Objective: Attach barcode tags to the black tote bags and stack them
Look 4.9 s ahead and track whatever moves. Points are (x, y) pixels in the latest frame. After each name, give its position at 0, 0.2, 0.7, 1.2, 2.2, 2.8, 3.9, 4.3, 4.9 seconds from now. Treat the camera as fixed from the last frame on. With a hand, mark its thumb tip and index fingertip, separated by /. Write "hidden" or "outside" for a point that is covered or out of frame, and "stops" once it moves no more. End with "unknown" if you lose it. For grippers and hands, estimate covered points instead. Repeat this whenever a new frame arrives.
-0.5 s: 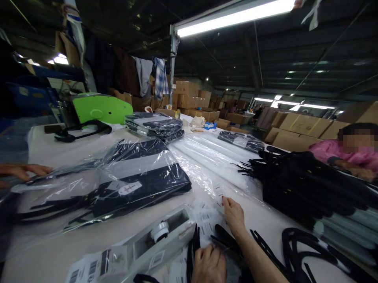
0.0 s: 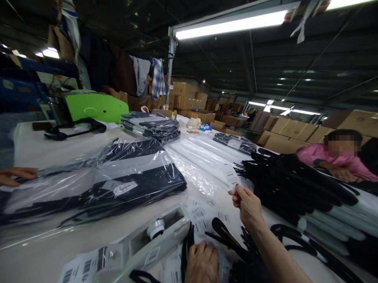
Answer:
white barcode tag: (232, 178) (234, 175) (268, 167) outside outside hidden hidden outside outside
left hand: (215, 257)/(218, 251) (214, 259)/(219, 248) (213, 262)/(220, 256) outside outside outside (276, 278)/outside outside outside
right hand: (235, 184)/(235, 190) (240, 180)/(239, 187) (269, 173)/(273, 181) outside outside outside outside outside outside

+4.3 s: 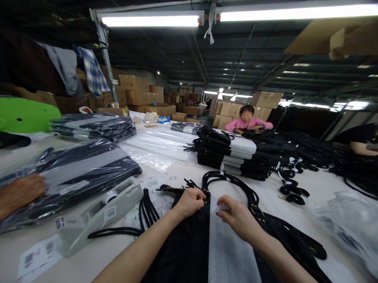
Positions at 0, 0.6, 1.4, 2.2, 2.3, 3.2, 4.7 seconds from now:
white barcode tag: (222, 219) (220, 239) (222, 238) (203, 228) stops
left hand: (199, 201)/(202, 204) (201, 210)/(203, 207) (200, 209)/(203, 208) (203, 212)/(209, 212) (203, 212)/(209, 212) (202, 209)/(207, 210) (200, 205)/(204, 208)
right hand: (219, 213)/(215, 208) (215, 219)/(214, 213) (220, 217)/(220, 221) (206, 208)/(206, 212) (206, 208)/(206, 211) (208, 205)/(207, 207) (205, 203)/(205, 209)

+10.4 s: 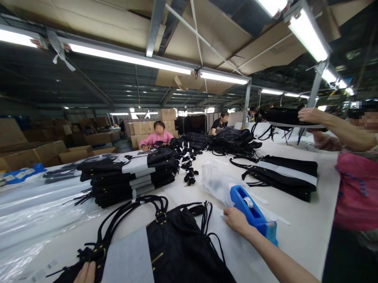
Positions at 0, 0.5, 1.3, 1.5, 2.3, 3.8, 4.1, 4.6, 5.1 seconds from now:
shiny silver hang tag: (225, 217) (205, 203) (135, 258) (126, 261) (107, 273) (147, 257) (146, 260) (145, 258) outside
right hand: (230, 219)/(224, 219) (208, 203)/(211, 206) (134, 256)/(145, 255) (126, 260)/(138, 259) outside/(106, 270) (105, 252)/(111, 260) (107, 252)/(112, 260) (104, 253)/(109, 263) (92, 271)/(96, 271)

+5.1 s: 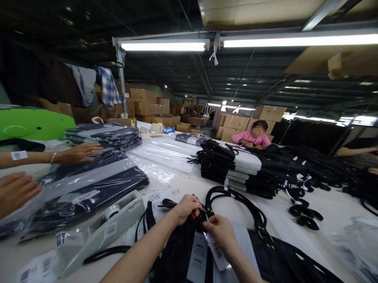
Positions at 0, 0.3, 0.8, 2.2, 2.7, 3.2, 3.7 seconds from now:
shiny silver hang tag: (217, 251) (217, 246) (216, 243) (214, 245) (204, 239) stops
left hand: (200, 205)/(201, 207) (201, 204)/(202, 207) (200, 202)/(198, 204) (207, 221)/(202, 223) (201, 227)/(196, 231) (197, 254)/(195, 245) (197, 261)/(204, 245)
right hand: (204, 222)/(207, 225) (207, 219)/(210, 225) (208, 224)/(211, 225) (210, 227)/(211, 226) (205, 235)/(206, 234) (204, 240)/(208, 239) (203, 239)/(207, 240)

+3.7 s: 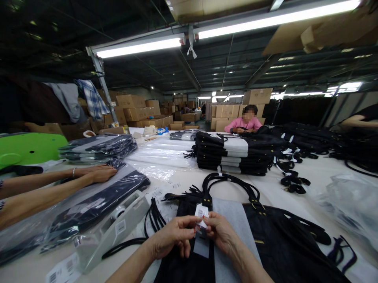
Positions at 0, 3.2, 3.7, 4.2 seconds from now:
black tote bag with white wrap: (236, 247) (236, 248) (246, 149) (250, 99)
white barcode tag: (202, 243) (205, 233) hidden hidden
shiny silver hang tag: (201, 218) (191, 235) (213, 142) (226, 84)
left hand: (197, 233)/(203, 222) (165, 276)/(171, 269) unknown

